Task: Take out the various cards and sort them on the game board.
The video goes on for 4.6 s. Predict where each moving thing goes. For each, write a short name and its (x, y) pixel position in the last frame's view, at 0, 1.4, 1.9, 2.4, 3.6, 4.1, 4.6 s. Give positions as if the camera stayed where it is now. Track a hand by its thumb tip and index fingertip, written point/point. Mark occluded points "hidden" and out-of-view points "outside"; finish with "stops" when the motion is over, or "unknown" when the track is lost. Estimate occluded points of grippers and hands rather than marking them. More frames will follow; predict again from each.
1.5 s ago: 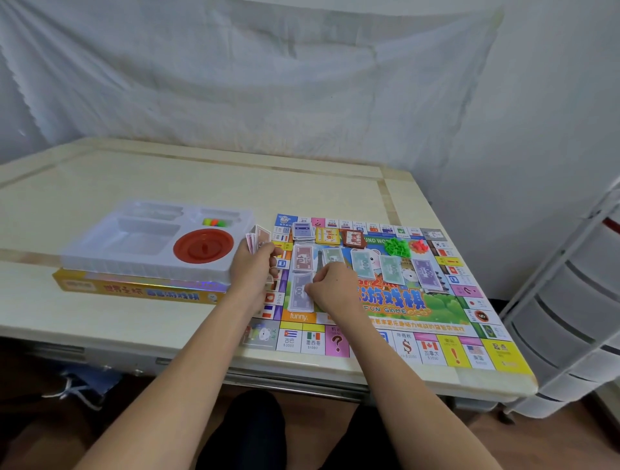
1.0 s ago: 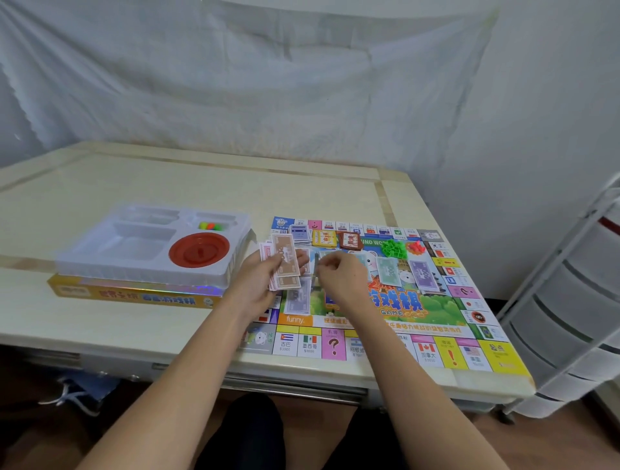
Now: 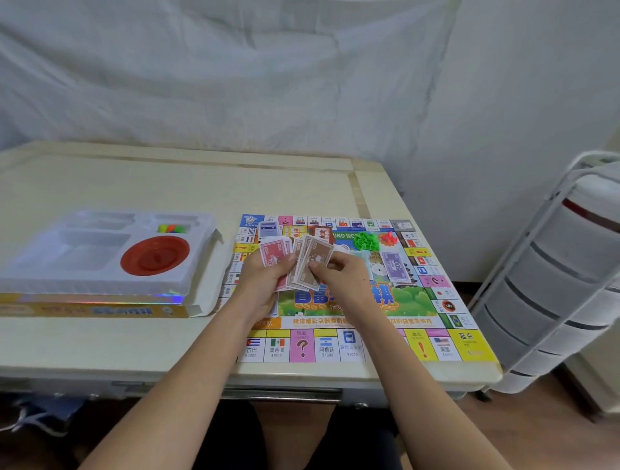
brown play money stack: (313, 262) (305, 281) (299, 298) stops
red play money stack: (275, 254) (269, 256) (255, 262) (278, 262) (371, 279) (365, 284) (358, 284)
left hand: (297, 257)/(295, 248) (288, 262)/(284, 257) (257, 247)/(272, 247) (279, 248)/(283, 244) (352, 258)/(357, 252) (344, 266)/(350, 258) (340, 265)/(343, 256)
right hand: (311, 263)/(310, 259) (317, 272)/(316, 278) (311, 287)/(316, 291) (301, 256)/(305, 248) (369, 276)/(363, 271) (369, 279)/(361, 286) (363, 279)/(354, 285)

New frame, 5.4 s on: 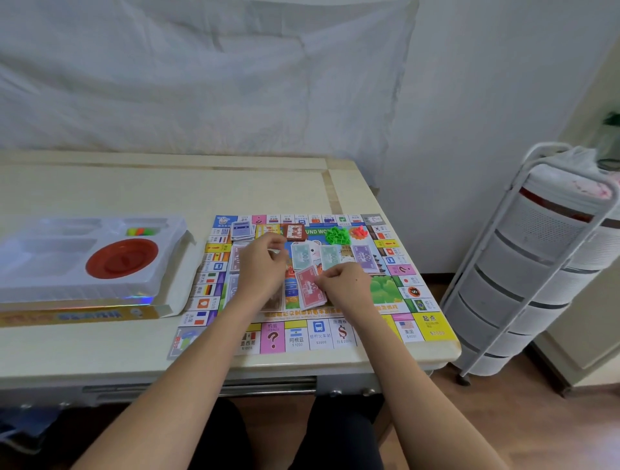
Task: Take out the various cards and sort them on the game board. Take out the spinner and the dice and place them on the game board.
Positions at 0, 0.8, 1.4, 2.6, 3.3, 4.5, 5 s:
round red spinner: (122, 258) (122, 258) (132, 256) (170, 235) (356, 277) (353, 287) (353, 287)
left hand: (281, 248)/(285, 239) (259, 253)/(268, 241) (109, 257)/(116, 246) (137, 229)/(142, 224) (334, 267)/(336, 264) (129, 229)/(142, 225) (126, 233)/(127, 235)
right hand: (316, 278)/(317, 284) (314, 276)/(316, 281) (157, 242)/(166, 238) (203, 225)/(201, 222) (381, 270)/(379, 269) (195, 228)/(188, 223) (157, 227)/(149, 228)

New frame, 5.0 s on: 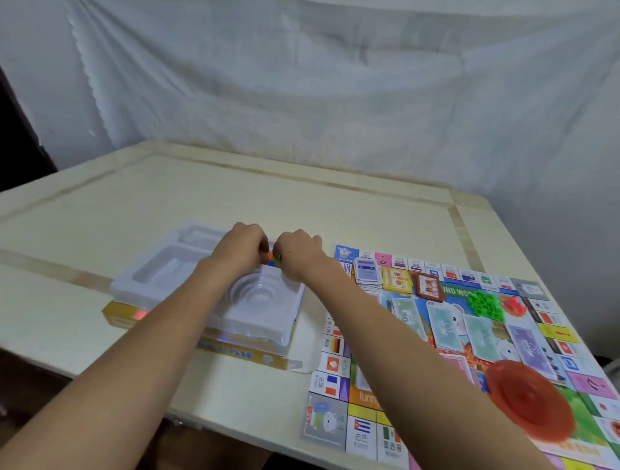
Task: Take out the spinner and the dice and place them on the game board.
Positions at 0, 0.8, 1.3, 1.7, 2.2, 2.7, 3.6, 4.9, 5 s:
yellow pawn: hidden (265, 232) (329, 260) (521, 365) outside outside outside stops
green pawn: (277, 260) (280, 239) (368, 263) (575, 393) outside outside outside stops
left hand: (259, 257)/(262, 260) (258, 230)/(262, 228) (329, 263)/(331, 253) (523, 374)/(526, 362) outside outside (581, 392)/(604, 381) (260, 262)/(269, 260) (261, 261)/(268, 260)
right hand: (287, 255)/(278, 252) (284, 240)/(283, 237) (365, 266)/(362, 255) (564, 399)/(557, 384) outside outside outside (270, 257)/(270, 257) (270, 257)/(269, 257)

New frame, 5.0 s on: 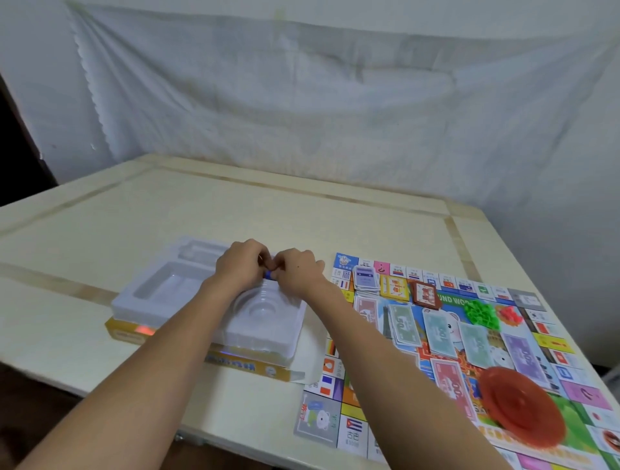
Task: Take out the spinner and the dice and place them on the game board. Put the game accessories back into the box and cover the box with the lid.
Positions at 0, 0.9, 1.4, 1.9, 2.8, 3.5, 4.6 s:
orange pawn: hidden (373, 291) outside outside outside outside hidden
blue pawn: (267, 274) (469, 370) outside outside outside outside hidden
white plastic tray: (212, 294) (212, 294) (212, 294) (212, 294) (212, 294) (212, 294) (237, 270)
colorful game box: (223, 358) (223, 358) (223, 358) (223, 358) (223, 358) (223, 358) (244, 330)
left hand: (262, 273)/(269, 271) (365, 292)/(379, 290) (610, 455)/(619, 454) outside outside (337, 345)/(348, 330) (196, 272)/(205, 249)
right hand: (271, 269)/(270, 269) (404, 297)/(393, 289) outside outside outside (392, 348)/(377, 332) (273, 236)/(291, 228)

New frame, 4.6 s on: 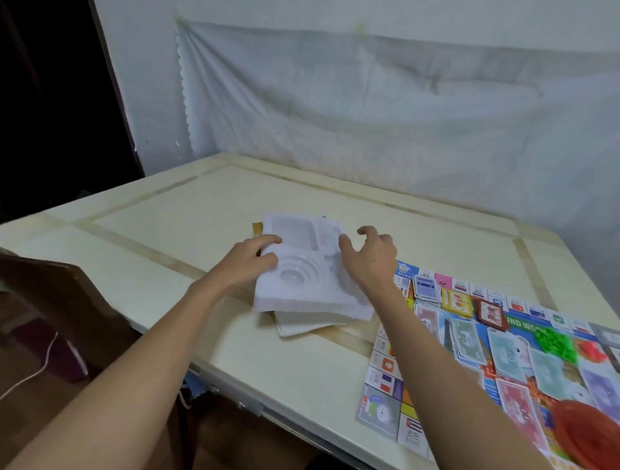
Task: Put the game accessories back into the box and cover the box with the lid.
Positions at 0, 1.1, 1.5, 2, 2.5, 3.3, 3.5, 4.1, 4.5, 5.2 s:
white plastic tray: (308, 263) (354, 322) (331, 331) (297, 325) (289, 314) (285, 314) (282, 309) (254, 301) (266, 289) (270, 286)
colorful game box: (305, 320) (325, 231) (318, 233) (277, 228) (266, 229) (259, 228) (260, 227) (260, 228) (268, 230) (270, 225)
left hand: (274, 259)/(282, 240) (276, 272)/(277, 273) (268, 263)/(264, 258) (231, 268)/(233, 255) (219, 262)/(223, 261) (207, 258)/(211, 259) (210, 260)/(216, 262) (210, 257)/(211, 259) (217, 258)/(219, 262) (233, 270)/(228, 252)
right hand: (345, 235)/(360, 230) (370, 285)/(364, 272) (350, 283)/(341, 272) (315, 285)/(305, 278) (314, 287)/(308, 285) (310, 288)/(312, 291) (311, 281)/(315, 283) (283, 287)/(293, 265) (296, 275)/(316, 264) (286, 287)/(311, 268)

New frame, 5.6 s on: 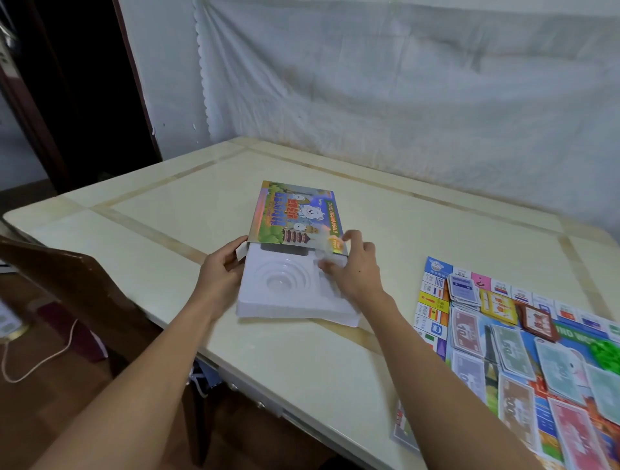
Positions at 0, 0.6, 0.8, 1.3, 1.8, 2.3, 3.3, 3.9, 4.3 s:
white plastic tray: (295, 277) (290, 290) (290, 290) (290, 290) (290, 290) (290, 288) (300, 276) (295, 270) (290, 266)
small clear plastic bag: (323, 242) (300, 290) (300, 309) (292, 290) hidden hidden hidden hidden hidden
left hand: (255, 266)/(257, 237) (256, 265)/(258, 239) (254, 267)/(256, 239) (254, 267)/(258, 240) (249, 271)/(257, 240) (251, 268)/(259, 240) (261, 278)/(265, 232) (254, 276)/(262, 237) (240, 278)/(257, 233)
right hand: (322, 261)/(344, 245) (306, 264)/(305, 268) (294, 282)/(303, 286) (293, 274)/(291, 275) (277, 269)/(288, 275) (296, 282)/(302, 240) (304, 261)/(322, 246) (308, 255)/(329, 247) (300, 290)/(318, 250)

